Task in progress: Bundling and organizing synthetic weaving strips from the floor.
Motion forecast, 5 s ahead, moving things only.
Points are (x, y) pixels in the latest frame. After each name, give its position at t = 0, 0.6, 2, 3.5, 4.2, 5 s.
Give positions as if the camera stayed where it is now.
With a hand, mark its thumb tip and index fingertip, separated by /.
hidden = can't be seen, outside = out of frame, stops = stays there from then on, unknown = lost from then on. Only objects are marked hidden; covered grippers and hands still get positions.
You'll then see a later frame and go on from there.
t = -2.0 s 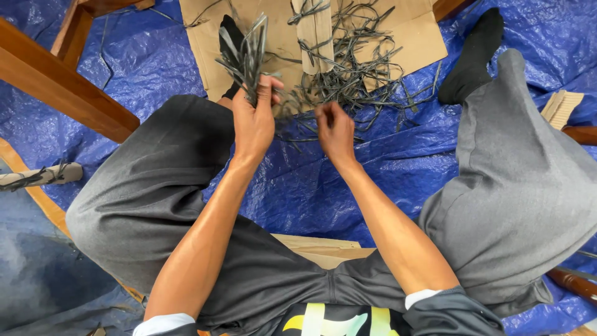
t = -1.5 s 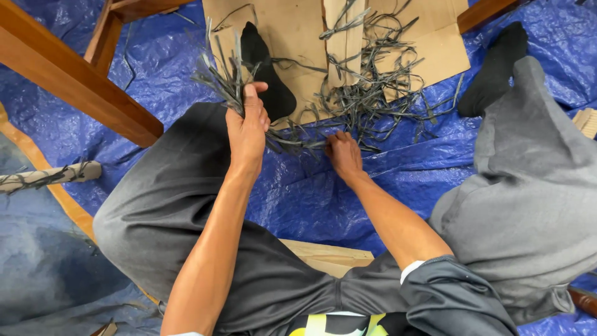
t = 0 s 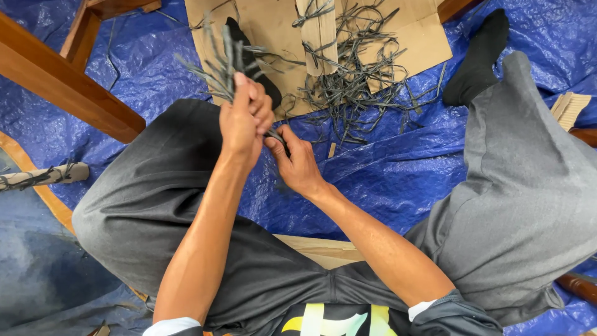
bundle of grey weaving strips: (241, 98) (195, 97) (292, 103) (262, 98) (233, 93) (235, 100)
left hand: (238, 74)/(251, 98) (186, 65)/(208, 94) (305, 106)/(307, 119) (284, 96)/(288, 99) (235, 73)/(251, 93) (241, 84)/(252, 109)
right hand: (266, 141)/(274, 136) (340, 125)/(342, 115) (323, 90)/(322, 78) (291, 107)/(295, 96) (288, 123)/(290, 123) (319, 106)/(318, 92)

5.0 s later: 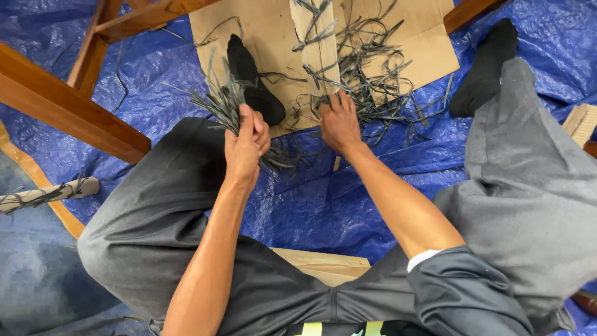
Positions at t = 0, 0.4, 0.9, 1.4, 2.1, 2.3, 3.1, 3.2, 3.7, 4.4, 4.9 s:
bundle of grey weaving strips: (239, 121) (252, 115) (282, 123) (264, 113) (219, 114) (239, 119) (258, 114) (258, 114) (294, 127) (276, 122) (257, 116)
left hand: (245, 106)/(256, 129) (259, 102)/(270, 124) (308, 128)/(305, 122) (272, 111)/(281, 127) (221, 94)/(231, 117) (243, 98)/(250, 124) (283, 112)/(287, 119) (287, 115)/(292, 116) (321, 142)/(324, 125) (304, 124)/(307, 114) (262, 111)/(275, 125)
right hand: (324, 120)/(323, 106) (360, 111)/(366, 104) (312, 127)/(314, 121) (277, 155)/(287, 131) (355, 145)/(358, 138) (384, 127)/(391, 113) (341, 115)/(335, 114) (337, 121)/(323, 121) (326, 118)/(323, 126) (306, 128)/(304, 119) (274, 151)/(280, 138)

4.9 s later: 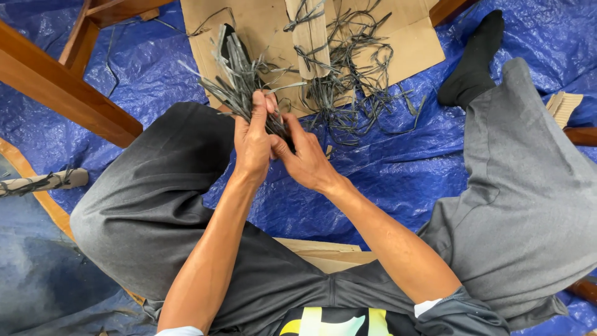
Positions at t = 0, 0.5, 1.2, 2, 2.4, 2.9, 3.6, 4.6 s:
bundle of grey weaving strips: (252, 101) (205, 100) (260, 107) (190, 99) (225, 97) (259, 102) (217, 98) (231, 98)
left hand: (257, 95)/(269, 110) (195, 78)/(219, 93) (284, 105)/(283, 111) (179, 78)/(204, 108) (222, 82)/(239, 113) (276, 98)/(289, 114) (225, 86)/(239, 107) (242, 87)/(255, 102)
right hand: (269, 136)/(275, 124) (317, 141)/(320, 120) (283, 145)/(277, 138) (358, 114)/(356, 110) (362, 108)/(364, 96) (328, 101)/(327, 94) (284, 145)/(285, 146) (328, 105)/(321, 93)

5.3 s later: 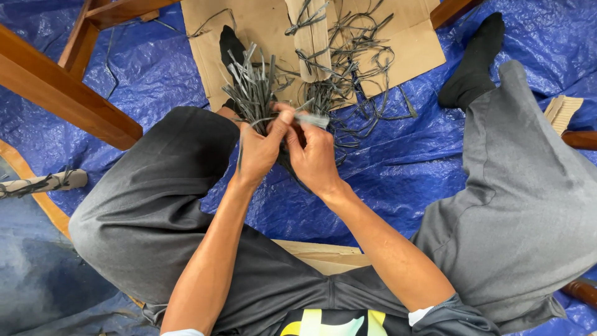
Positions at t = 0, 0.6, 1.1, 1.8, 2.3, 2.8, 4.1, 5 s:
bundle of grey weaving strips: (258, 110) (206, 106) (210, 111) (220, 150) (232, 139) (207, 115) (246, 152) (201, 140)
thin looped grey strip: (274, 65) (274, 65) (274, 65) (285, 74) (273, 118) hidden hidden hidden
left hand: (284, 112)/(288, 114) (211, 93)/(230, 110) (219, 100)/(234, 115) (234, 133)/(227, 129) (249, 126)/(249, 117) (215, 100)/(225, 98) (245, 131)/(253, 148) (207, 120)/(224, 132)
right hand: (284, 119)/(284, 118) (289, 125)/(289, 123) (303, 95)/(303, 84) (298, 107)/(298, 103) (257, 141)/(260, 137) (247, 165)/(257, 168) (367, 138)/(367, 135) (276, 159)/(276, 155)

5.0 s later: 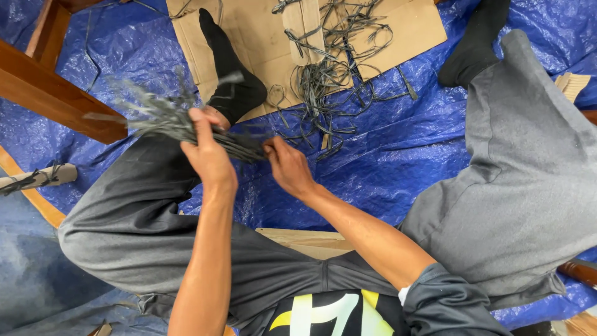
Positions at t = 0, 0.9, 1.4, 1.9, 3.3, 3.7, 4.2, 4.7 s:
bundle of grey weaving strips: (191, 131) (223, 121) (216, 131) (241, 138) (171, 139) (197, 127) (222, 133) (258, 116)
left hand: (196, 110)/(215, 122) (235, 122)/(245, 135) (234, 126)/(249, 141) (239, 130)/(263, 143) (188, 117)/(184, 146) (223, 120)/(225, 134) (234, 107)/(241, 128) (273, 113)/(289, 122)
right hand: (270, 148)/(270, 143) (290, 137)/(291, 133) (246, 139)/(250, 134) (266, 122)/(268, 118) (305, 147)/(304, 144) (310, 111)/(305, 105) (324, 111)/(309, 100) (295, 120)/(295, 123)

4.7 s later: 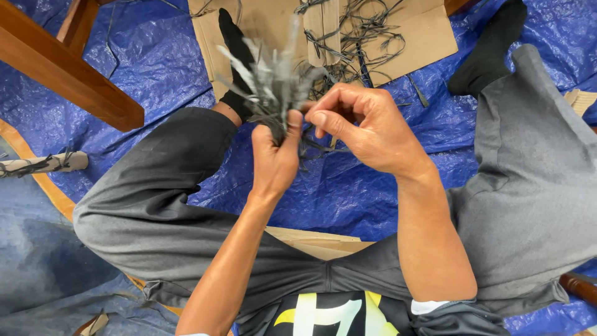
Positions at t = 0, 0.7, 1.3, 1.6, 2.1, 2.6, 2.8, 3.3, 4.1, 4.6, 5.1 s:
bundle of grey weaving strips: (278, 110) (188, 93) (252, 147) (267, 151) (278, 152) (268, 162) (261, 158) (271, 51) outside (296, 44) outside
tangled pile of grey strips: (347, 62) (347, 62) (365, 43) (368, 47) (361, 111) (377, 113) stops
single grey strip with a wide end: (418, 92) (418, 92) (418, 92) (418, 92) (418, 92) (418, 92) (403, 89) (414, 63) hidden hidden hidden
left hand: (294, 107)/(307, 118) (202, 74)/(227, 96) (255, 132)/(265, 147) (275, 143)/(283, 159) (286, 143)/(293, 160) (277, 151)/(286, 168) (272, 152)/(282, 170) (302, 56)/(305, 85) outside/(391, 28) (323, 38)/(326, 77) outside/(356, 39)
right hand: (315, 116)/(314, 118) (262, 144)/(271, 145) (362, 37)/(385, 11) (339, 62)/(349, 44) (341, 151)/(345, 137) (402, 104)/(421, 89) (401, 109)/(405, 106) (413, 60)/(404, 57) (376, 70)/(365, 48) (394, 78)/(407, 76) (416, 37)/(418, 43)

